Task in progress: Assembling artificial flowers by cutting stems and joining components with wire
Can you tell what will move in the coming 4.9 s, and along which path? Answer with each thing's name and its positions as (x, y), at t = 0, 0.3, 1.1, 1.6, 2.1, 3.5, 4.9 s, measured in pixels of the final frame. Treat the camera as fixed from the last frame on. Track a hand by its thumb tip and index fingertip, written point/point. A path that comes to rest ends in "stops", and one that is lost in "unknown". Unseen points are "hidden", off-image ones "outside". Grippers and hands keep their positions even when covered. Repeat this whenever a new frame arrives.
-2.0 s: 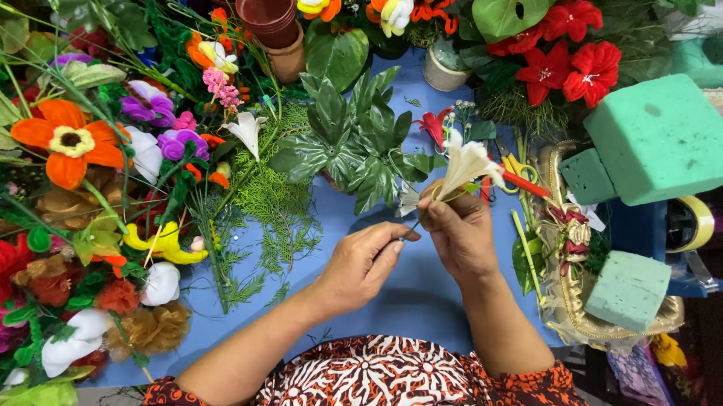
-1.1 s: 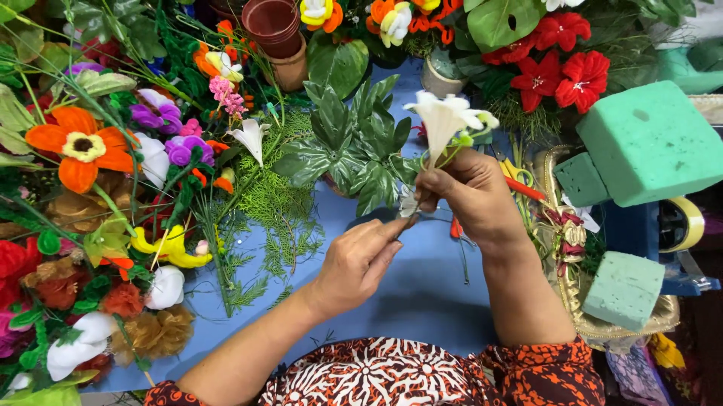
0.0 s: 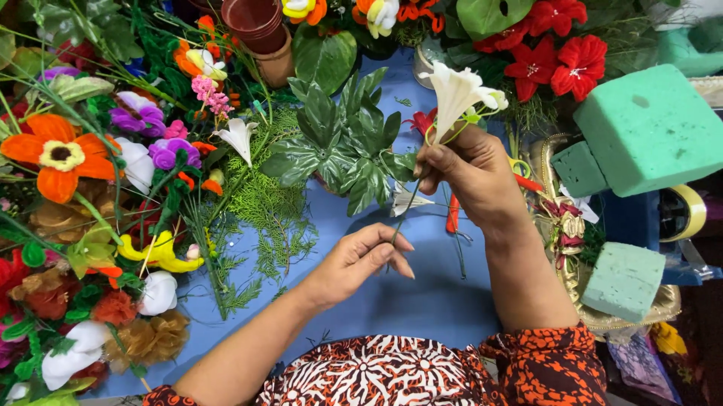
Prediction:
white lily with buds on wire stem: (453, 98) (451, 90) (454, 89) (462, 82) (462, 85) (473, 79) (541, 36)
left hand: (393, 248)/(410, 247) (394, 250)/(412, 245) (395, 251)/(411, 239) (396, 252)/(415, 235) (393, 252)/(415, 234) (401, 253)/(420, 227) (426, 224)/(445, 206)
right hand: (430, 151)/(427, 152) (430, 144)/(429, 144) (432, 137)/(429, 146) (441, 131)/(435, 139) (440, 133)/(435, 139) (445, 132)/(439, 140) (501, 92)/(492, 102)

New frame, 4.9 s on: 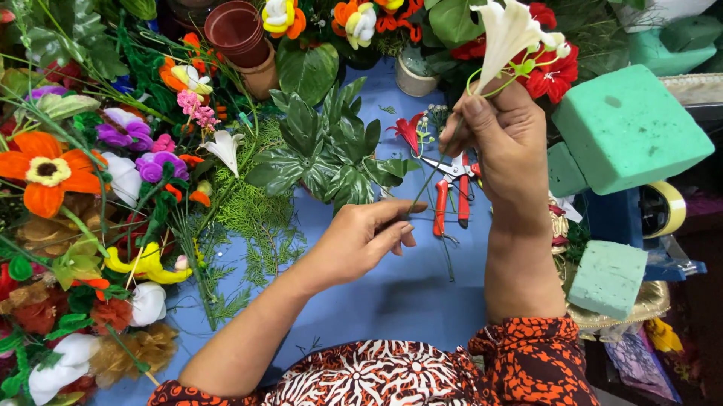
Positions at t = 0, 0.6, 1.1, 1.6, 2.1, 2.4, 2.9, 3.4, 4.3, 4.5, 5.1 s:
white lily with buds on wire stem: (504, 41) (531, 31) (532, 37) (563, 49) (523, 67) (516, 68) (520, 57) (493, 54) (470, 53) (464, 55) (478, 53)
left hand: (407, 226)/(425, 207) (397, 223)/(410, 209) (357, 266)/(368, 237) (436, 320)/(452, 285) (391, 222)/(395, 193) (404, 229)/(419, 206) (403, 220)/(422, 208) (396, 208)/(413, 201) (396, 208)/(414, 202) (399, 211)/(416, 206) (403, 215)/(425, 208)
right hand: (470, 95)/(463, 105) (490, 94)/(477, 106) (489, 102)/(477, 110) (512, 117)/(500, 122) (480, 136)/(468, 137) (465, 133)/(464, 132) (466, 127)/(463, 130) (449, 118)/(448, 117) (439, 120)/(424, 119) (439, 118)/(427, 120) (452, 116)/(437, 125)

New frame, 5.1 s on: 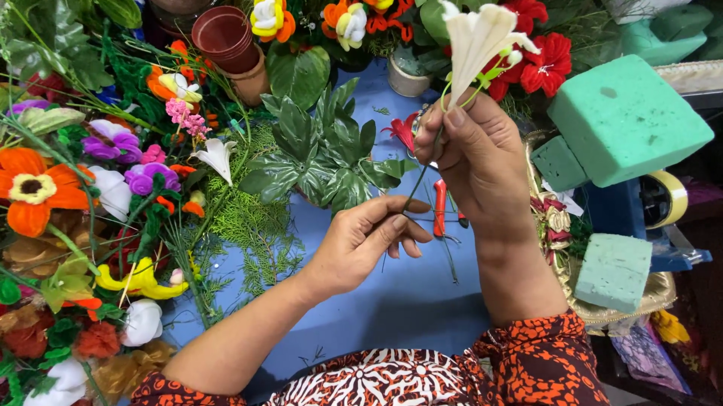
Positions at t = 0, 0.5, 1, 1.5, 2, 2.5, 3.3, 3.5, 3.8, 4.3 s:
white lily with buds on wire stem: (474, 47) (484, 37) (471, 40) (470, 39) (458, 44) (495, 28) (492, 32) (484, 35) (496, 28) (480, 34)
left hand: (404, 218)/(426, 209) (412, 226)/(432, 202) (413, 233)/(430, 210) (412, 227)/(428, 210) (411, 230)/(433, 210) (405, 222)/(425, 202) (411, 226)/(432, 205) (408, 232)/(427, 210) (405, 225)/(424, 202) (407, 224)/(430, 202)
right hand: (451, 113)/(435, 123) (461, 102)/(444, 111) (454, 105)/(442, 115) (452, 105)/(437, 112) (448, 103)/(436, 115) (468, 92)/(452, 100) (456, 120)/(444, 117) (453, 125)/(441, 123) (458, 119)/(446, 117) (451, 120)/(436, 125)

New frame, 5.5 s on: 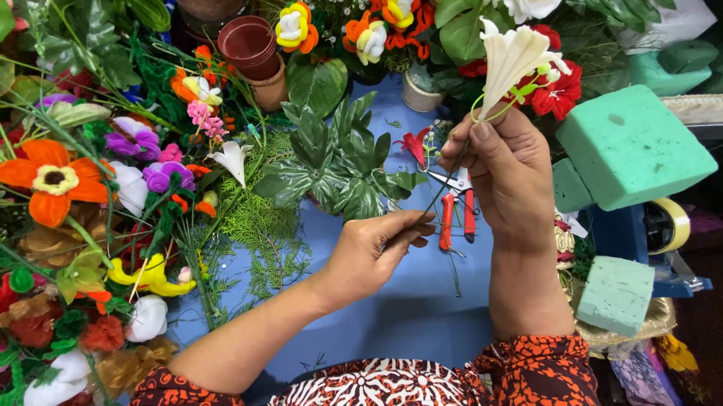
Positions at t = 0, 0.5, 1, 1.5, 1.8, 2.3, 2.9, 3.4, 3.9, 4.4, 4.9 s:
white lily with buds on wire stem: (509, 63) (484, 81) (479, 74) (430, 114) (427, 124) (441, 116) (415, 146) (409, 183) (401, 217) stops
single white lily: (232, 161) (234, 155) (236, 151) (217, 104) (224, 93) (244, 100) (248, 113) (225, 130) (245, 152) stops
red lily on wire stem: (415, 144) (415, 144) (415, 144) (415, 144) (415, 144) (415, 144) (415, 144) (415, 144) (415, 139) (470, 72) (392, 113)
green sprig with white buds: hidden hidden hidden hidden hidden hidden hidden hidden hidden (447, 89) (417, 130)
left hand: (418, 232)/(434, 217) (250, 158)/(234, 163) (250, 179)/(225, 170) (224, 134)/(204, 144) (235, 128)/(231, 136) (254, 145)/(252, 144) (237, 149)/(228, 148) (216, 157)/(195, 159) (239, 146)/(222, 133) (325, 174)/(322, 158) (387, 206)/(377, 180)
right hand: (479, 125)/(464, 131) (474, 130)/(465, 135) (468, 124)/(465, 129) (445, 149)/(455, 156) (453, 152)/(451, 153) (469, 151)/(468, 149) (450, 172)/(445, 170) (432, 171)/(446, 174) (423, 165)/(443, 174) (460, 115)/(459, 114) (426, 152)/(420, 135)

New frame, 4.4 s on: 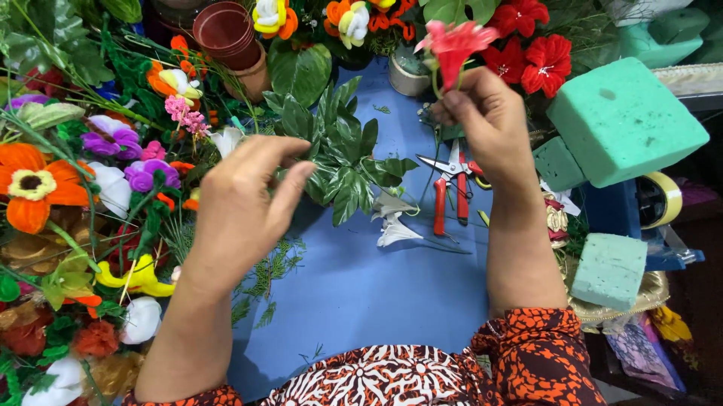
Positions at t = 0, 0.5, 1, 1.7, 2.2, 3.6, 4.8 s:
red lily on wire stem: (454, 50) (374, 98) (326, 139) (323, 142) (307, 142) (304, 114) (175, 75)
green sprig with white buds: (433, 70) (402, 114) (353, 140) (351, 145) (337, 141) (332, 150) (317, 174)
left hand: (309, 165)/(305, 148) (374, 194)/(364, 168) (355, 170)/(346, 147) (363, 171)/(350, 148) (345, 171)/(336, 154) (356, 171)/(355, 157) (256, 127)/(259, 130)
right hand: (447, 97)/(446, 95) (413, 137)/(406, 120) (377, 179)/(361, 166) (364, 176)/(358, 174) (357, 184)/(353, 186) (359, 179)/(353, 183) (348, 193)/(350, 195)

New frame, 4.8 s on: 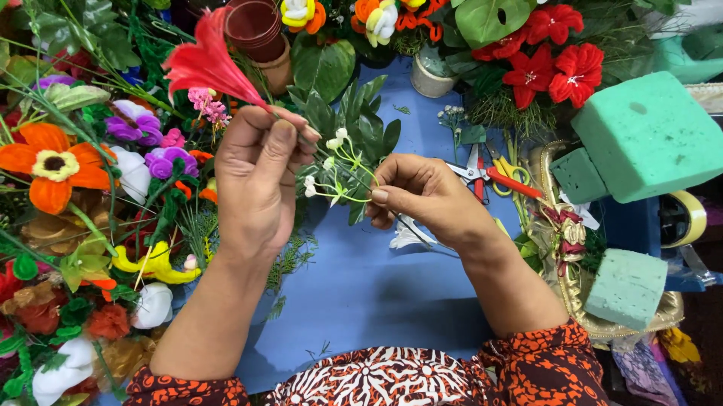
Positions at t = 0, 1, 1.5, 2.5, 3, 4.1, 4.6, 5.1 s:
red lily on wire stem: (210, 65) (50, 67) (45, 87) (35, 222) (44, 237) (262, 366) (354, 284) (350, 308)
green sprig with white buds: (340, 173) (347, 168) (343, 155) (351, 158) (360, 164) (409, 176) (408, 181) (410, 184)
left hand: (285, 123)/(289, 126) (165, 110)/(164, 105) (157, 109)/(154, 106) (319, 149)/(331, 150) (327, 160)/(341, 156) (389, 211)/(410, 202) (397, 209)/(403, 156) (400, 209)/(413, 176)
right hand: (371, 194)/(372, 196) (386, 193)/(379, 195) (397, 182)/(388, 183) (412, 168)/(403, 163) (422, 161)/(416, 157) (456, 140)/(454, 137) (449, 142)/(445, 143) (450, 155)/(444, 144)

